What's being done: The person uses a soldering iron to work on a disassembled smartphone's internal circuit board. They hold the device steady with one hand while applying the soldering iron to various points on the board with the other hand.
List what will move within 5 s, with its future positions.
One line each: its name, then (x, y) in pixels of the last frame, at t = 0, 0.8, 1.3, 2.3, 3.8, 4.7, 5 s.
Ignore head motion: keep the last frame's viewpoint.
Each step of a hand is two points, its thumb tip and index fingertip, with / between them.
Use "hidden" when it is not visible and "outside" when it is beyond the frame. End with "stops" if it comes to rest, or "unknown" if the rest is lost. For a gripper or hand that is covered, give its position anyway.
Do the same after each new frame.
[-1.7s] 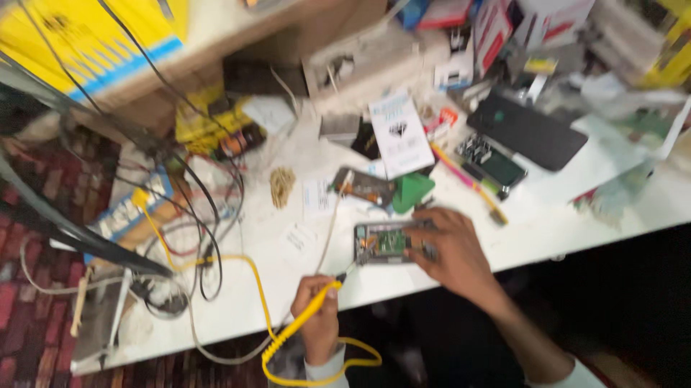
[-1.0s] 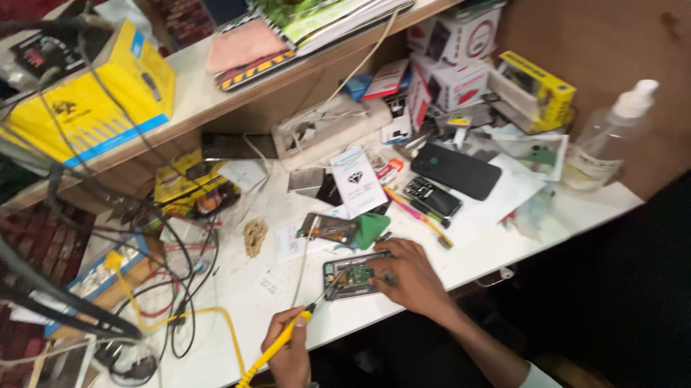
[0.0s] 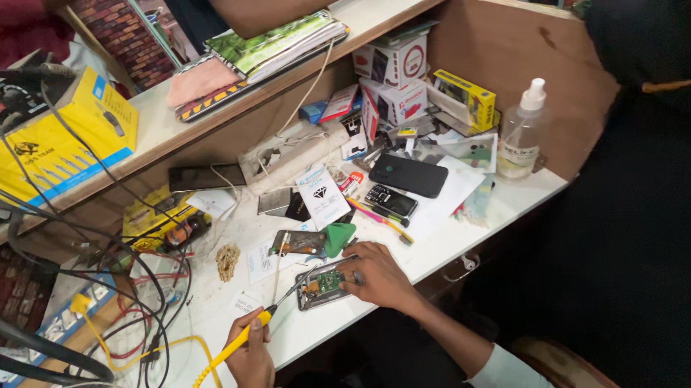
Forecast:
yellow soldering iron: (247, 332) (245, 332) (244, 334) (243, 331) (238, 345) stops
left hand: (256, 319)/(261, 311) (255, 318)/(259, 310) (254, 321)/(258, 313) (253, 315)/(258, 314) (248, 326)/(252, 324) stops
right hand: (343, 288)/(341, 273) (343, 291)/(339, 274) (340, 290)/(337, 276) (336, 278)/(330, 263) (323, 290)/(316, 271) stops

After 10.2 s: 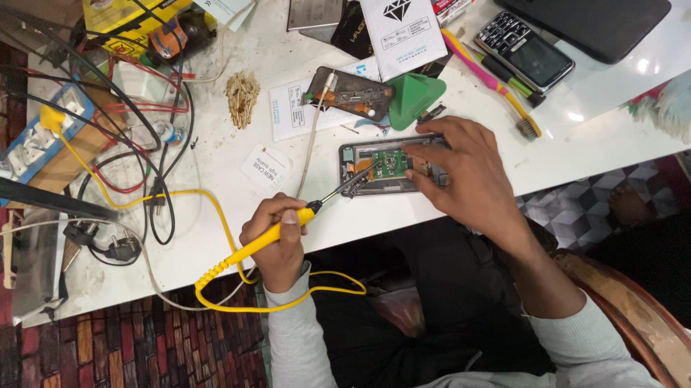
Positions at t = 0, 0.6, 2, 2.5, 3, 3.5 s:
yellow soldering iron: (279, 230) (278, 230) (214, 223) (199, 201) (200, 186) (200, 183)
left hand: (292, 207)/(300, 204) (292, 208)/(299, 206) (213, 209)/(210, 195) (199, 186)/(201, 177) (203, 174)/(202, 164) (204, 171)/(203, 163)

